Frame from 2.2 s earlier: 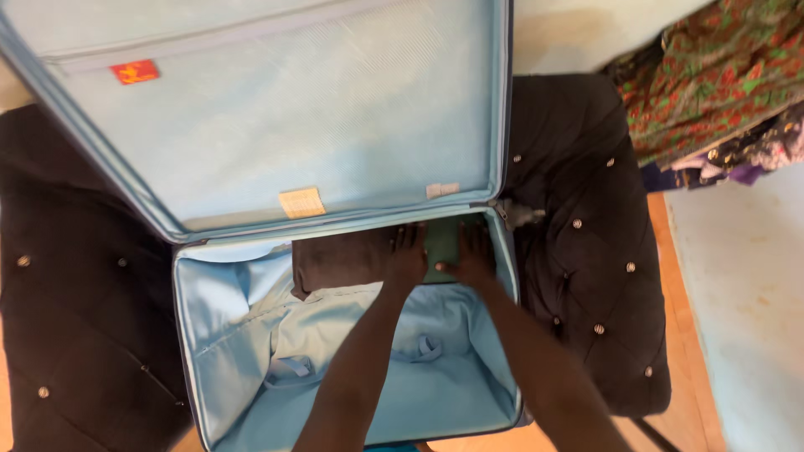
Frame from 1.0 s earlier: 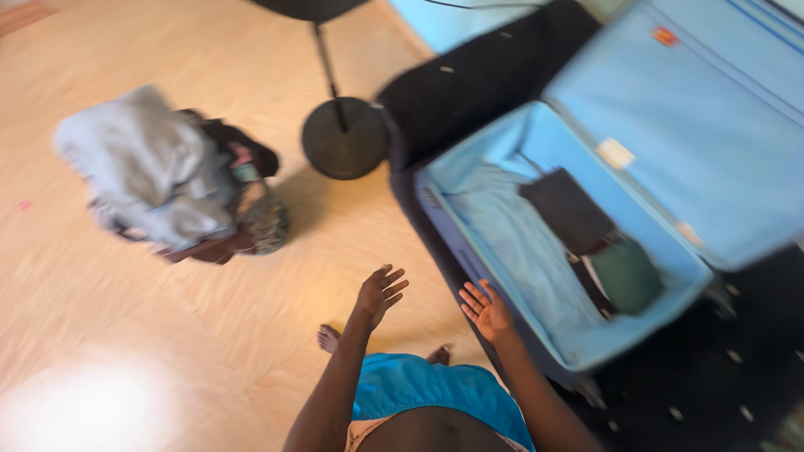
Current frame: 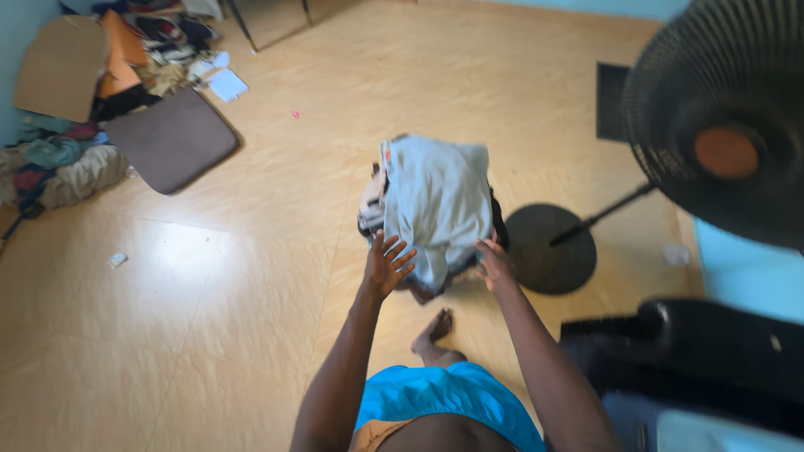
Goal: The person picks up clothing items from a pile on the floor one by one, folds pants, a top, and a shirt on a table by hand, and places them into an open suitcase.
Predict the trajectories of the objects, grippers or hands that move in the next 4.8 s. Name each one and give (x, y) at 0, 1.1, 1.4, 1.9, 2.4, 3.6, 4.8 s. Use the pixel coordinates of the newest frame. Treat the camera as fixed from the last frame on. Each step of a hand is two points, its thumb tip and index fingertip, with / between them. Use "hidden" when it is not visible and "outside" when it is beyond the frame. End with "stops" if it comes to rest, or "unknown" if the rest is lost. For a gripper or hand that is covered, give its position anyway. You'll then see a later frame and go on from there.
light blue jeans: (437, 207) (569, 318) outside outside outside outside outside
left hand: (379, 233)/(396, 237) (515, 213)/(537, 231) (517, 387)/(525, 408) outside outside outside unknown
right hand: (474, 242)/(479, 240) (695, 418)/(675, 341) outside unknown

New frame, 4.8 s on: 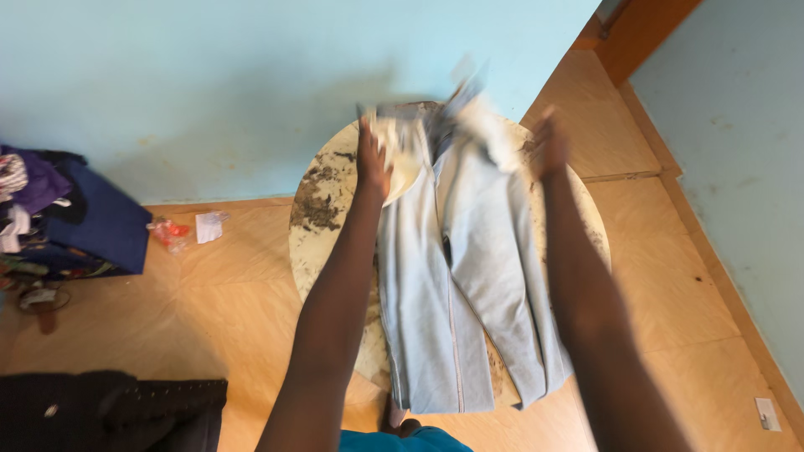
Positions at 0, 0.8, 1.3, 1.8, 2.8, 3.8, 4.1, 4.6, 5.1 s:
light blue jeans: (459, 251) (456, 228) (448, 228) (431, 212) (413, 164) (435, 219) (445, 210) (456, 223) (458, 216)
left hand: (363, 127)/(364, 129) (368, 185)/(382, 198) (379, 150)/(366, 151) (364, 125)/(369, 133) (391, 84)/(391, 90) (422, 211)/(415, 215) (425, 208)/(415, 195) (489, 205)/(495, 184) (454, 209)/(459, 236)
right hand: (554, 120)/(539, 114) (418, 234)/(409, 230) (371, 234)/(354, 235) (380, 183)/(380, 184) (409, 134)/(408, 139) (376, 286)/(379, 283) (419, 301)/(421, 301) (540, 281)/(532, 285) (477, 272)/(473, 263)

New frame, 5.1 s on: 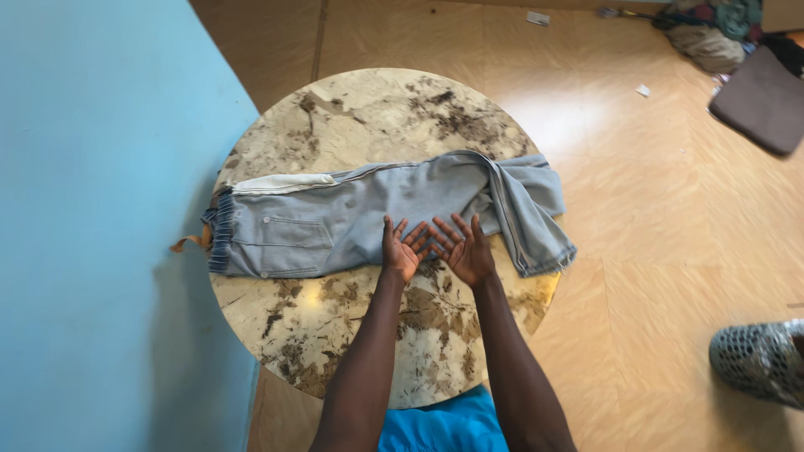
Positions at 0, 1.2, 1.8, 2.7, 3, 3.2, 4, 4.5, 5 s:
light blue jeans: (389, 213) (414, 207) (411, 211) (420, 204) (436, 204) (441, 202) (457, 192) (472, 185) (420, 195)
left hand: (387, 218)/(405, 218) (488, 212)/(489, 217) (518, 197)/(510, 202) (542, 201)/(539, 212) (555, 206)/(551, 212) (559, 197)/(553, 208) (571, 197)/(553, 194) (595, 184)/(581, 197) (501, 221)/(487, 216)
right hand: (479, 216)/(451, 214) (581, 186)/(566, 183) (540, 161)/(528, 155) (544, 173)/(535, 167) (549, 166)/(544, 164) (550, 168)/(524, 166) (584, 146)/(566, 167) (583, 132)/(563, 137) (478, 138)/(473, 150)

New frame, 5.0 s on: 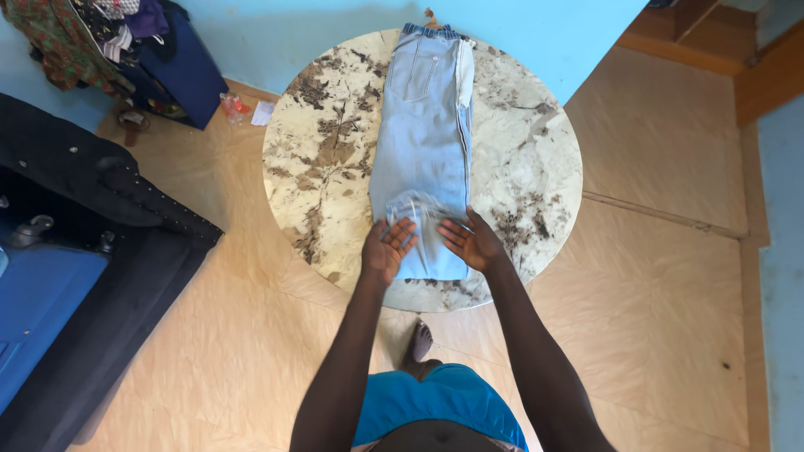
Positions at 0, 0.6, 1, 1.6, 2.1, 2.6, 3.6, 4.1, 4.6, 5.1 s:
left hand: (380, 221)/(391, 219) (408, 251)/(387, 242) (390, 221)/(386, 225) (397, 211)/(385, 218) (395, 264)/(381, 265) (395, 269)/(379, 269) (374, 184)/(384, 191) (416, 207)/(405, 178) (379, 186)/(375, 197) (419, 227)/(414, 196)
right hand: (467, 212)/(458, 213) (449, 261)/(465, 243) (463, 219)/(465, 218) (459, 223)/(466, 225) (451, 266)/(459, 260) (450, 263)/(463, 273) (487, 174)/(475, 189) (432, 212)/(451, 187) (457, 185)/(468, 181) (425, 220)/(438, 191)

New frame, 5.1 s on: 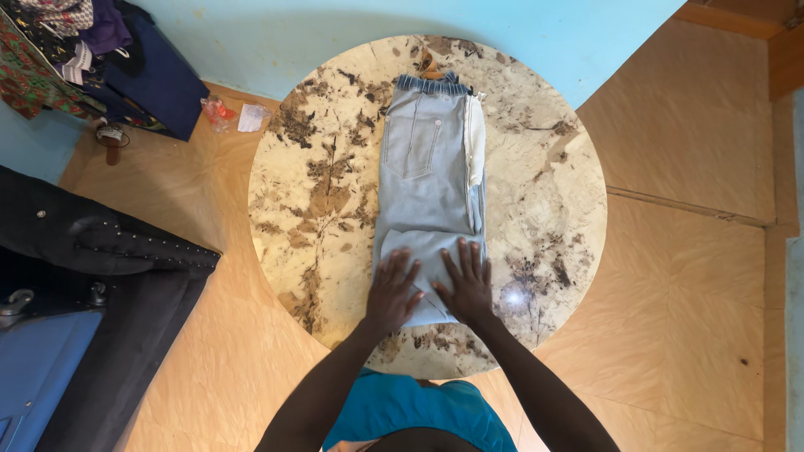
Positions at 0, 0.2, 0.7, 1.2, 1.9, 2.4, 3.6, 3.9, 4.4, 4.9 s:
light blue jeans: (432, 201) (430, 207) (431, 210) (435, 245) (439, 225) (437, 187) (433, 186) (440, 142) (425, 230) (427, 236)
left hand: (427, 298)/(420, 264) (410, 293)/(389, 262) (376, 289)/(373, 285) (398, 325)/(382, 310) (386, 303)/(399, 243) (391, 154)/(389, 164) (414, 157)/(392, 173) (409, 132)/(404, 128) (383, 267)/(382, 223) (400, 210)/(380, 225)
right hand: (434, 285)/(446, 251) (447, 289)/(473, 251) (476, 291)/(489, 286) (474, 346)/(479, 336) (518, 268)/(513, 247) (494, 152)/(491, 157) (452, 165)/(465, 173) (465, 153)/(473, 140) (462, 269)/(471, 231) (458, 215)/(476, 232)

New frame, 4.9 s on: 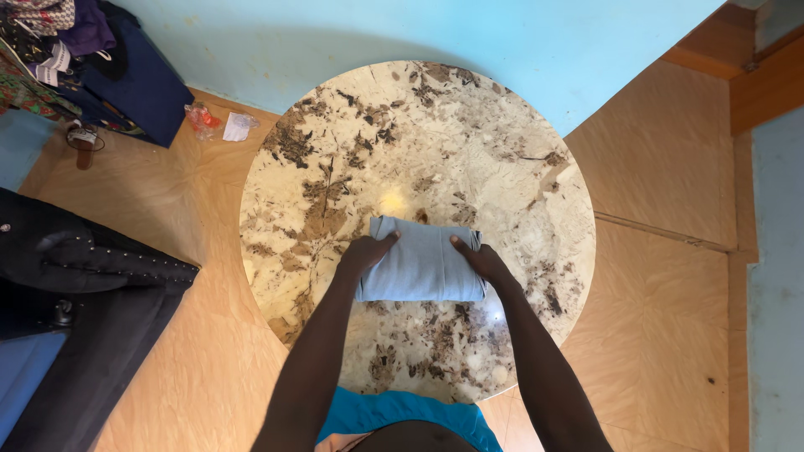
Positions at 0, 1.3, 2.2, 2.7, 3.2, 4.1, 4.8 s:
light blue jeans: (422, 260) (417, 268) (334, 363) outside outside outside outside
left hand: (397, 234)/(374, 247) (391, 261)/(354, 263) (268, 385)/(285, 377) outside outside outside outside
right hand: (454, 240)/(470, 256) (445, 274)/(460, 272) (370, 328)/(376, 326) (173, 412)/(205, 398) outside/(59, 433) outside outside

